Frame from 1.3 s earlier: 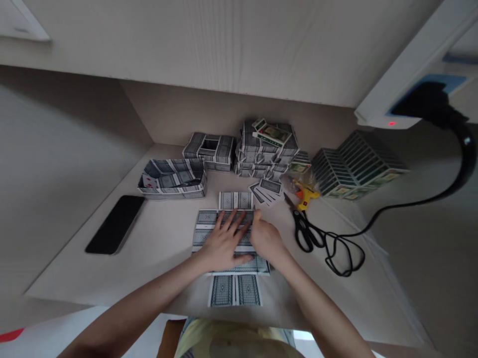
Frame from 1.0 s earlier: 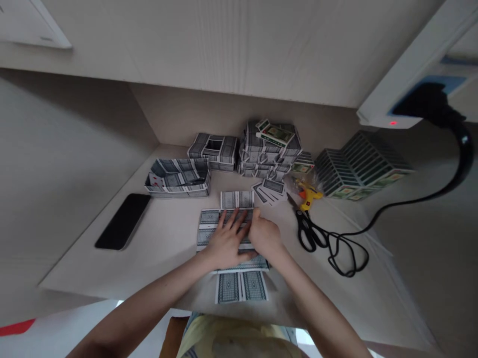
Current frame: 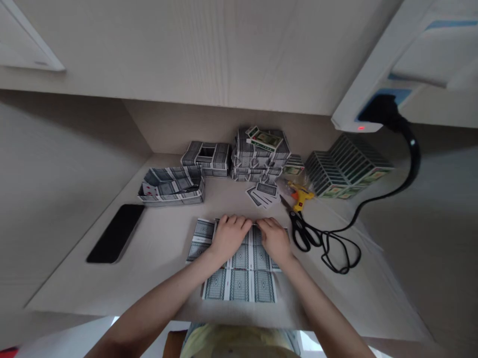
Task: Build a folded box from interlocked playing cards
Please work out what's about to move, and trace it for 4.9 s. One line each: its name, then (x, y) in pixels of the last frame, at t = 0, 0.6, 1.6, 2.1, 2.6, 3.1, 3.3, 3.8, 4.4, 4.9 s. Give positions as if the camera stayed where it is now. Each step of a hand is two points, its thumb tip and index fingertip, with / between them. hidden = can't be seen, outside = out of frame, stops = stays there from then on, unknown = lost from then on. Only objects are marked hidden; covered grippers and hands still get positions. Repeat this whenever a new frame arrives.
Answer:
left hand: (245, 229)/(247, 227) (222, 229)/(219, 207) (213, 231)/(219, 210) (201, 257)/(202, 244) (211, 228)/(210, 213) (209, 233)/(199, 220) (214, 226)/(210, 215) (212, 223)/(213, 222) (227, 225)/(223, 204) (231, 208)/(235, 209)
right hand: (264, 229)/(254, 227) (278, 230)/(282, 212) (272, 223)/(269, 221) (278, 221)/(273, 224) (266, 237)/(266, 217) (262, 226)/(266, 209) (261, 221)/(261, 205) (261, 224)/(259, 210) (256, 226)/(254, 206) (253, 213)/(253, 213)

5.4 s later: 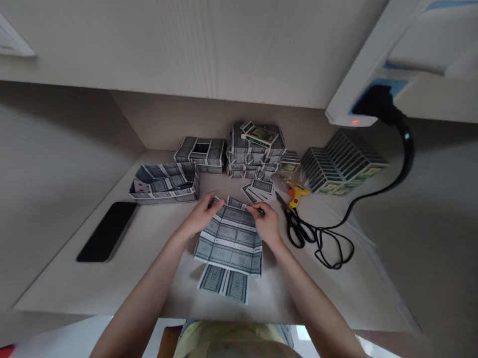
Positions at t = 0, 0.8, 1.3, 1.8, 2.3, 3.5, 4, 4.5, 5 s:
interlocked playing-card sheet with flaps: (230, 243) (230, 240) (236, 241) (233, 242) (231, 246) (230, 250) (217, 243) stops
red ace playing card: hidden hidden hidden hidden (260, 185) (268, 213) (260, 210) stops
left hand: (222, 202)/(221, 193) (209, 219)/(206, 216) (221, 206)/(221, 211) (222, 200)/(224, 204) (220, 203)/(223, 205) (221, 220)/(222, 214) (204, 212)/(205, 210) stops
right hand: (251, 208)/(250, 209) (256, 228)/(259, 227) (255, 218)/(255, 201) (259, 211)/(255, 211) (257, 192)/(260, 184) (271, 209)/(276, 207) (262, 214)/(263, 218) (261, 216)/(259, 219) (260, 214)/(262, 211)

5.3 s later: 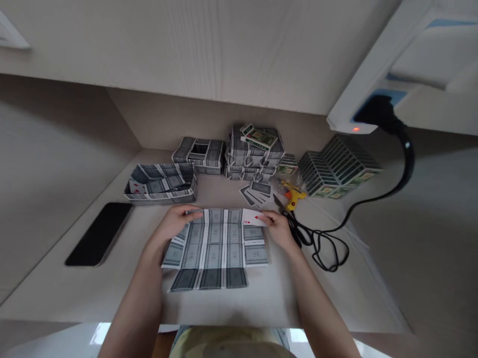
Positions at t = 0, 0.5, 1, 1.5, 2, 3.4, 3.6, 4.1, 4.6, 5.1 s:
red ace playing card: (254, 218) (254, 222) (256, 224) (255, 221) (254, 222) (254, 219) (253, 219) (252, 220) (246, 227) (246, 229)
left hand: (203, 214)/(204, 213) (205, 214)/(206, 211) (208, 212)/(208, 211) (208, 211)/(208, 210) (212, 213)/(211, 211) (212, 210)/(212, 209) (212, 210)/(212, 208) (211, 211)/(211, 209) (213, 215)/(213, 212) (214, 215)/(214, 214)
right hand: (260, 216)/(257, 216) (258, 219)/(254, 220) (257, 220)/(254, 220) (256, 220)/(253, 219) (254, 221)/(250, 221) (255, 222)/(254, 218) (254, 221)/(255, 218) (249, 232)/(245, 214) (244, 230)/(249, 222) (247, 228)/(247, 228)

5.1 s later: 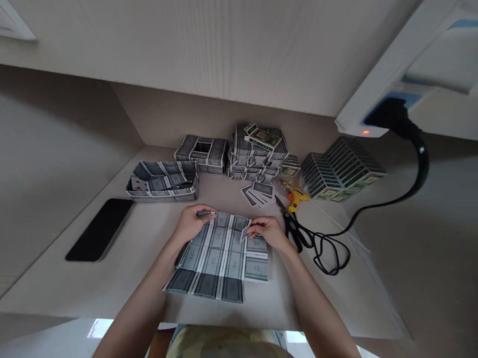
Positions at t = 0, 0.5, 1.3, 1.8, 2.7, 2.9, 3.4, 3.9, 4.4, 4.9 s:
interlocked playing-card sheet with flaps: (217, 255) (217, 255) (216, 257) (216, 258) (216, 263) (216, 260) (225, 261) (224, 270) stops
red ace playing card: (246, 230) (244, 225) (243, 226) (241, 227) (241, 229) (243, 225) (234, 212) (227, 215) stops
left hand: (215, 215)/(215, 213) (214, 215)/(214, 213) (216, 216)/(216, 214) (216, 217)/(215, 217) (218, 219)/(218, 223) (219, 222)/(221, 221) (211, 225)/(214, 210) (228, 216)/(226, 218) stops
right hand: (248, 229)/(248, 228) (245, 226)/(250, 230) (248, 231)/(247, 226) (245, 231)/(241, 221) (247, 238)/(240, 226) (248, 230)/(245, 215) (250, 224)/(255, 209) (247, 224)/(246, 222) (248, 221)/(247, 218) (250, 219)/(249, 216)

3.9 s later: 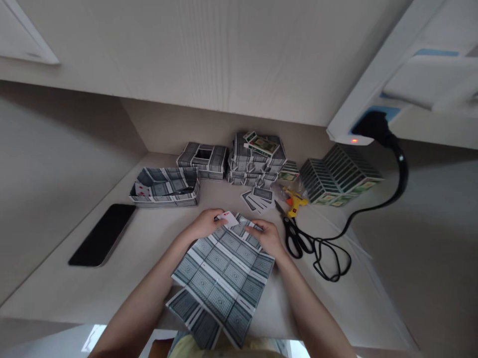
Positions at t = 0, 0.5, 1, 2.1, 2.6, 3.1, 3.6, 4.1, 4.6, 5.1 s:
right hand: (247, 229)/(247, 227) (249, 225)/(247, 223) (250, 224)/(249, 221) (251, 220)/(250, 216) (252, 224)/(252, 222) (252, 225)/(254, 223) (252, 226)/(253, 223) (250, 229)/(251, 227) (247, 232)/(244, 227) (246, 235)/(244, 236)

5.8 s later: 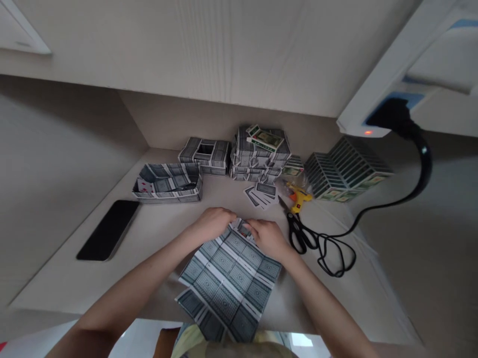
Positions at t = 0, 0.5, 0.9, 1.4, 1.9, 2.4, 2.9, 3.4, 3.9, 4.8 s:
red ace playing card: (236, 223) (237, 213) (238, 215) (237, 215) (238, 217) (239, 217) (239, 219) hidden hidden hidden
left hand: (229, 223)/(233, 228) (228, 215)/(237, 216) (227, 218)/(236, 216) (231, 212)/(237, 210) (230, 215)/(237, 215) (232, 215)/(240, 215) (236, 216)/(243, 211) (235, 217)/(242, 213) (230, 222)/(237, 224) (234, 224)/(240, 221)
right hand: (247, 227)/(245, 227) (254, 216)/(246, 214) (255, 219)/(243, 213) (254, 220)/(243, 213) (255, 221)/(243, 215) (249, 218)/(242, 214) (242, 225)/(241, 215) (244, 225)/(244, 218) (247, 224)/(243, 224) (246, 228)/(244, 218)

